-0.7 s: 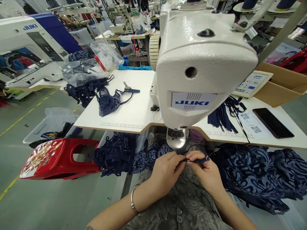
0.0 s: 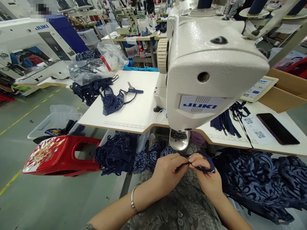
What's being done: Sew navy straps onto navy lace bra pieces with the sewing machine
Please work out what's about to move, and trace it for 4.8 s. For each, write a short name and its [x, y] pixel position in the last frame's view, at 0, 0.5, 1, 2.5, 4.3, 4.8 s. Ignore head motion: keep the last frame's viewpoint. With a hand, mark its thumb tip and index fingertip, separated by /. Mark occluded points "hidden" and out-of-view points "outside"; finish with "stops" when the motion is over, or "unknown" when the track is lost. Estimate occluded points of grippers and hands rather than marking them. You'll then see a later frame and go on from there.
navy lace bra piece: [171, 154] [176, 157] [176, 146] [169, 138] [193, 168] [221, 170]
left hand: [184, 162]/[188, 166] [180, 155]/[179, 149] [177, 158]/[185, 148] [183, 148]/[183, 137] [177, 162]/[177, 153] [141, 159]/[146, 152]
right hand: [191, 165]/[193, 168] [187, 149]/[187, 150] [183, 139]/[184, 134] [184, 124]/[181, 119] unknown

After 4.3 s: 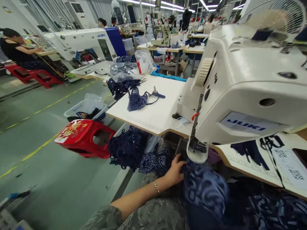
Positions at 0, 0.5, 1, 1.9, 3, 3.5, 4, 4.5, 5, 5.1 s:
navy lace bra piece: [204, 185] [237, 199] [280, 217] [300, 226] [300, 226] [300, 226] [300, 226] hidden hidden hidden
navy lace bra piece: [154, 161] [154, 161] [168, 167] [204, 182] [208, 181] [210, 184] [207, 184] stops
left hand: [186, 174]/[188, 164] [152, 160]/[158, 154] unknown

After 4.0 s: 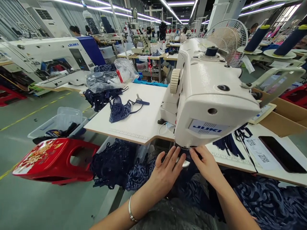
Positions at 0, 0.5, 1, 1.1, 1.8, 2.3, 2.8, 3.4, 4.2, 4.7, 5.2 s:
navy lace bra piece: [194, 188] [194, 187] [193, 187] [194, 187] [193, 186] [194, 179] [188, 179] [187, 176] [187, 168] [191, 169] [182, 171]
navy strap with slider: hidden hidden hidden hidden hidden hidden hidden hidden hidden [211, 128] [218, 131]
left hand: [180, 167]/[184, 156] [181, 166]/[184, 155] [180, 167]/[184, 155] [180, 166]/[182, 155] [181, 166]/[183, 155] [153, 154]/[158, 154] [175, 171]/[186, 162] [171, 166]/[184, 155] [167, 163]/[183, 153] [167, 165]/[184, 154] [176, 174]/[180, 168]
right hand: [191, 149]/[188, 151] [191, 149]/[188, 154] [190, 150]/[187, 151] [190, 150]/[187, 151] [190, 165]/[190, 170] [204, 165]/[201, 168] [188, 153]/[191, 154] [191, 147]/[192, 148] [198, 143]/[199, 147] [211, 119]/[209, 120] [223, 130]/[224, 131]

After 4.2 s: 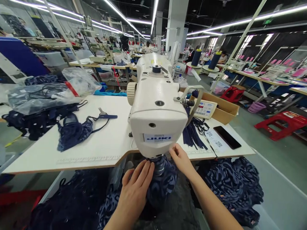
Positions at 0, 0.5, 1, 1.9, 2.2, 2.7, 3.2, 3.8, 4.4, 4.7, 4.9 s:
navy lace bra piece: [162, 179] [166, 179] [158, 184] [157, 180] [156, 180] [153, 176] [152, 175] [153, 172] [154, 169] stops
navy strap with slider: hidden [180, 130] [184, 133] [170, 152] [168, 154] [164, 158] [163, 158] [162, 159] hidden hidden hidden
left hand: [140, 182]/[155, 165] [140, 184]/[157, 166] [152, 191]/[155, 182] [156, 186]/[163, 177] [155, 188]/[164, 176] [155, 187]/[163, 175] [156, 186]/[164, 173] [156, 186]/[164, 172] [161, 179]/[162, 166] [162, 176]/[162, 164] [163, 175]/[161, 164]
right hand: [169, 149]/[171, 153] [179, 123]/[178, 123] [187, 131]/[188, 131] [164, 156]/[167, 150] [162, 156]/[163, 155] [161, 156]/[161, 153] [162, 157]/[161, 152] [161, 156]/[160, 148] [161, 150]/[158, 144] [160, 148]/[157, 146] [160, 147]/[157, 146]

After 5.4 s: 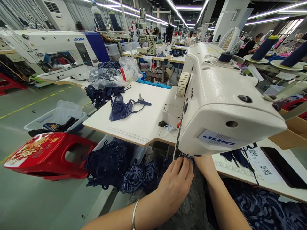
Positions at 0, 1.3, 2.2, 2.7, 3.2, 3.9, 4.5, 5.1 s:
navy lace bra piece: [181, 163] [181, 162] [181, 163] [176, 172] [166, 170] [171, 185] [163, 178] [163, 175]
navy strap with slider: hidden hidden hidden hidden [213, 149] [201, 178] [192, 183] [193, 177]
left hand: [191, 173]/[191, 161] [192, 173]/[191, 160] [192, 171]/[190, 159] [164, 169]/[156, 178] [128, 153]/[124, 150] [188, 180]/[190, 181] [183, 179]/[187, 180] [188, 186]/[191, 190]
right hand: [188, 145]/[184, 143] [190, 144]/[186, 137] [190, 145]/[185, 140] [188, 143]/[183, 138] [212, 148]/[207, 147] [205, 180]/[200, 178] [193, 183]/[188, 187] [198, 178]/[193, 176]

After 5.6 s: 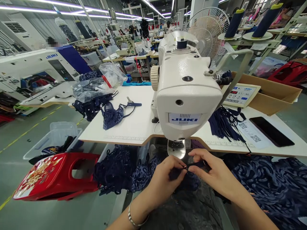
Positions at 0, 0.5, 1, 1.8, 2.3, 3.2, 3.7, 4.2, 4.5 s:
navy lace bra piece: [161, 166] [162, 166] [159, 169] [169, 171] [169, 168] [175, 161] [175, 160] stops
navy strap with slider: [189, 162] [188, 155] [201, 162] [189, 154] [182, 147] [186, 144] hidden hidden hidden
left hand: [183, 171]/[181, 173] [182, 163]/[176, 164] [182, 168]/[183, 172] [182, 166]/[176, 165] [176, 159]/[167, 150] [177, 167]/[183, 158] [181, 159]/[181, 148] [179, 160]/[182, 153] [178, 160]/[182, 153]
right hand: [191, 165]/[188, 156] [191, 170]/[183, 166] [189, 166]/[190, 168] [184, 162]/[183, 160] [181, 153]/[180, 153] [185, 141]/[186, 145] [182, 136]/[179, 134] [183, 138]/[183, 138] [183, 137]/[182, 138]

